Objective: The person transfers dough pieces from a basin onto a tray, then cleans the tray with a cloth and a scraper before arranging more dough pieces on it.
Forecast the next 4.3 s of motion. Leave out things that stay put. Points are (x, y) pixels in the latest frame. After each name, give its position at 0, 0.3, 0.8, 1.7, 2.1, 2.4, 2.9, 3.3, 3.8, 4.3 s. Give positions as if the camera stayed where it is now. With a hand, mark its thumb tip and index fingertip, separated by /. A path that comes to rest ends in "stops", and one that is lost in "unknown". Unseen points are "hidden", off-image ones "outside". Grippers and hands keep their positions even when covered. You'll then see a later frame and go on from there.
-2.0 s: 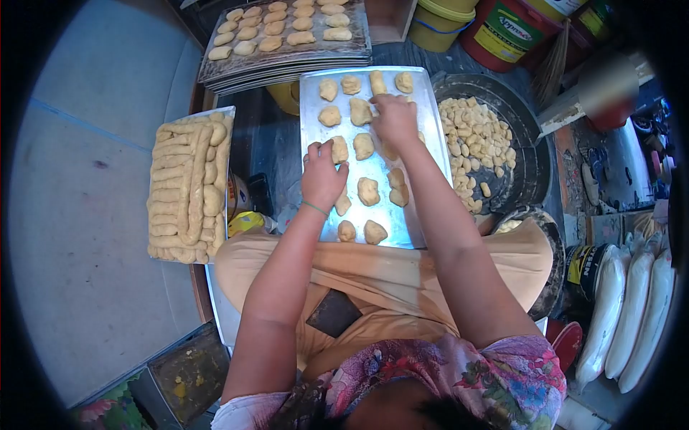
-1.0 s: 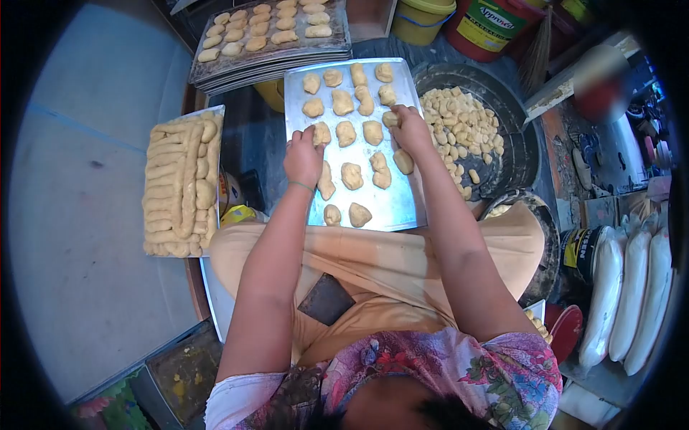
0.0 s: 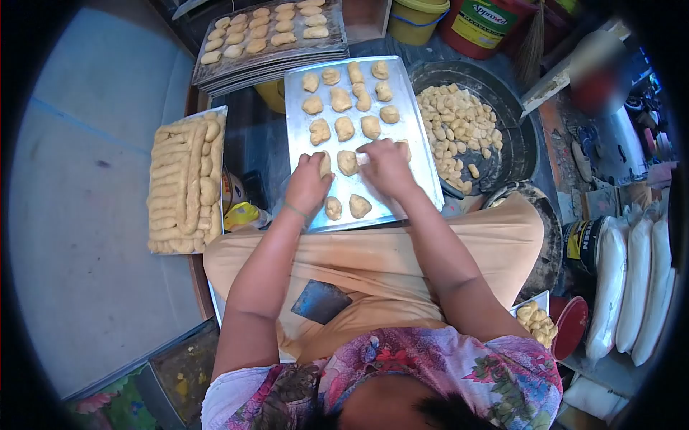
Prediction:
rounded triangular dough piece: (360, 206) (360, 206) (360, 206) (354, 204) (353, 194) stops
left hand: (331, 178)/(322, 155) (335, 173)/(324, 152) (354, 177)/(353, 160) (337, 212)/(330, 199) (338, 205)/(333, 198) (337, 180)/(327, 161) (338, 171)/(329, 149) (340, 161)/(334, 143) (348, 169)/(346, 156) (360, 207)/(366, 188)
right hand: (364, 169)/(360, 153) (399, 158)/(399, 140) (387, 156)/(381, 135) (358, 204)/(356, 192) (359, 192)/(357, 186) (361, 183)/(361, 180) (459, 152)/(464, 151) (436, 154)/(441, 140) (454, 142)/(458, 136) (438, 154)/(438, 136)

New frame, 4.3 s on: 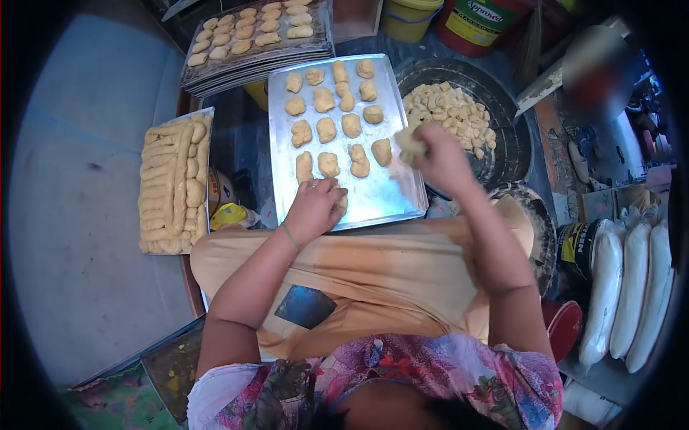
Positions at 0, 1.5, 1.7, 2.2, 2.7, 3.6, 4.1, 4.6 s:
plump dough piece: (407, 142) (372, 200) (370, 199) (368, 197) stops
small dough piece: (412, 155) (393, 187) stops
left hand: (339, 210)/(344, 191) (366, 206)/(371, 187) (365, 207)/(371, 187) (359, 177)/(365, 166) (350, 161)/(355, 149) (331, 186)/(332, 178) (333, 183)/(330, 165) (337, 181)/(330, 163)
right hand: (418, 157)/(418, 138) (392, 187)/(390, 180) (388, 199)/(385, 177) (400, 160)/(399, 139) (379, 207)/(369, 191) (378, 169)/(373, 150) (370, 169)/(373, 150) (364, 121)/(366, 101)

